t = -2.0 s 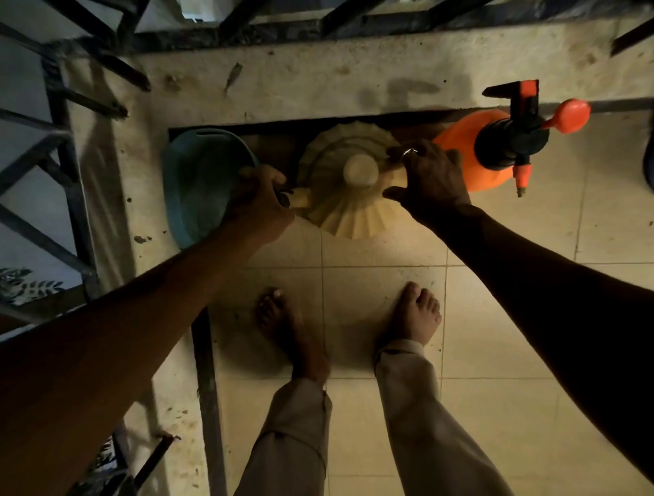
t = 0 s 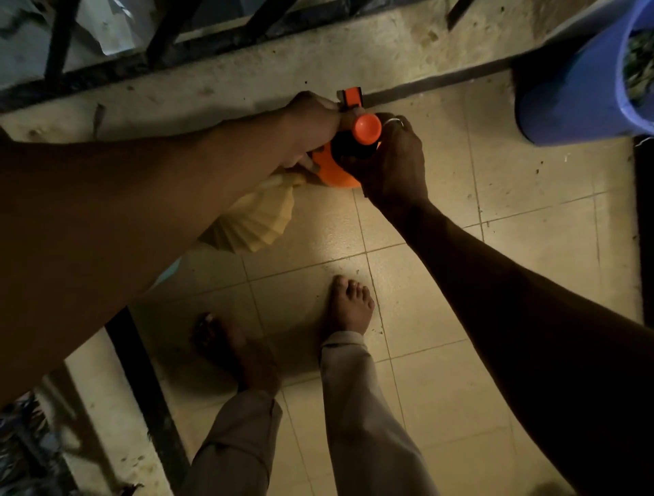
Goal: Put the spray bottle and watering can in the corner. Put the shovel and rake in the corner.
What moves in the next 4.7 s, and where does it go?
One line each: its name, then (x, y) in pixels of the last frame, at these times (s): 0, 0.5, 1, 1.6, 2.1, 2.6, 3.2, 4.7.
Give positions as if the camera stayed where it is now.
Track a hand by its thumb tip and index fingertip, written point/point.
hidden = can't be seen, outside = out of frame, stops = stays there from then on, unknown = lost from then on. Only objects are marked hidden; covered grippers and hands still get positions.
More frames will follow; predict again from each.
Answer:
orange spray bottle: (345, 155) (348, 162) (351, 168) stops
right hand: (342, 154)/(363, 135) (346, 164)/(370, 136) (368, 161)/(401, 119) unknown

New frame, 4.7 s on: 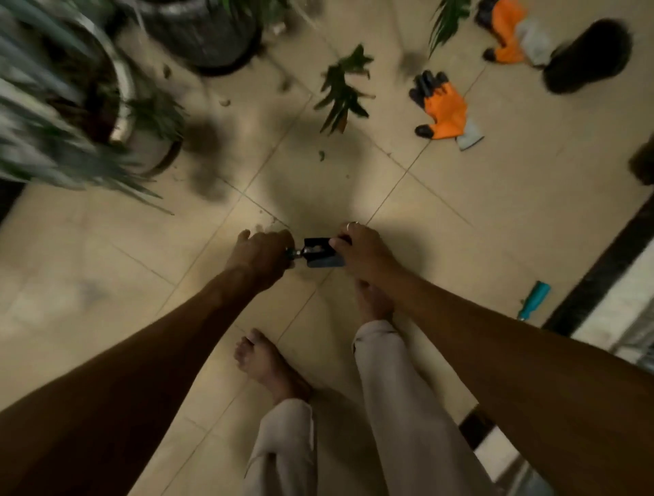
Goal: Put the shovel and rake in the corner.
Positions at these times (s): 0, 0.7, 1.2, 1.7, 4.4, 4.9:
teal-handled hand shovel: (311, 253) hidden hidden hidden outside outside

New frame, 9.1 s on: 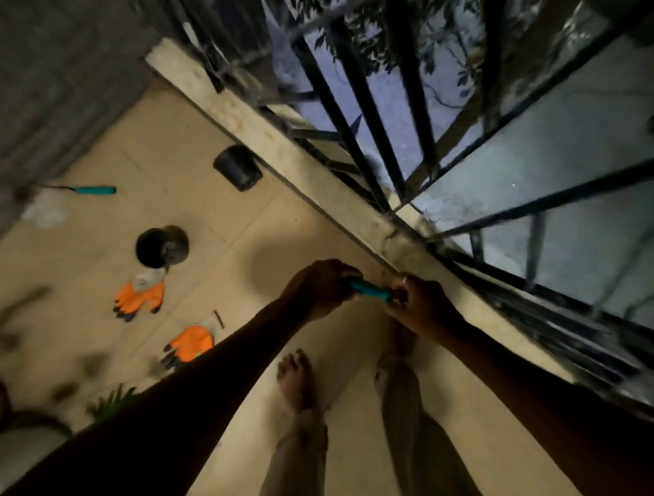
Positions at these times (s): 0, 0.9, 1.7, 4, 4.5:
teal-handled hand rake: (380, 292) hidden hidden outside outside

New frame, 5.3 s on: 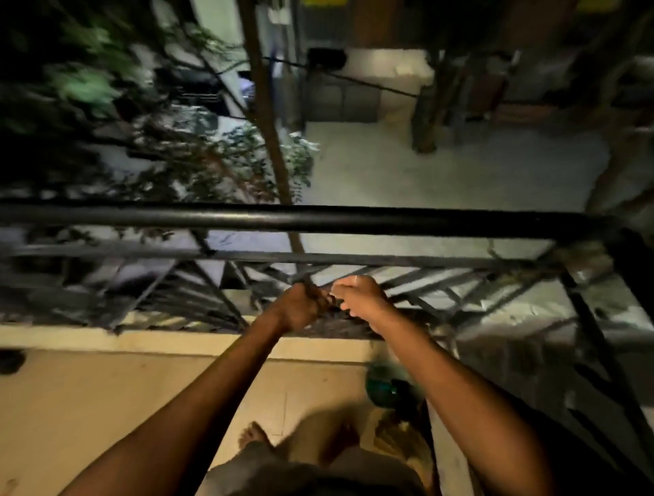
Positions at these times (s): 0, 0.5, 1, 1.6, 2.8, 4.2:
left hand: (318, 307)/(325, 308) outside outside outside outside outside
right hand: (332, 289)/(331, 295) (19, 381)/(29, 383) outside outside outside outside

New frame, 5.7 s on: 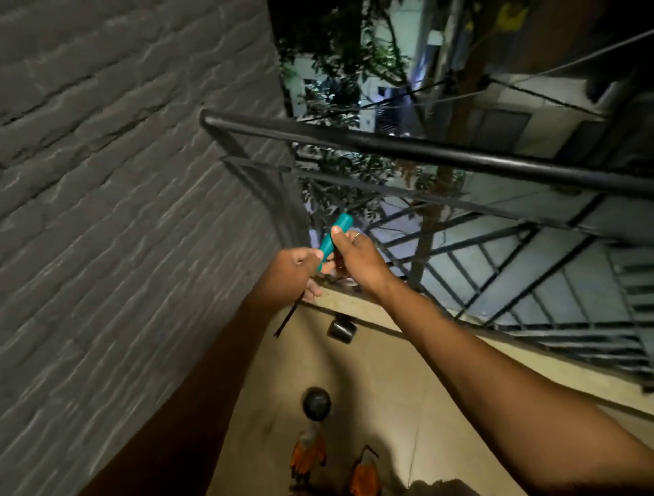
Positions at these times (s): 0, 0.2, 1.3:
teal-handled thin weeder: (320, 261) (425, 256) outside
left hand: (317, 253)/(326, 259) (424, 243)/(433, 256) outside
right hand: (333, 228)/(329, 250) (441, 218)/(434, 249) outside

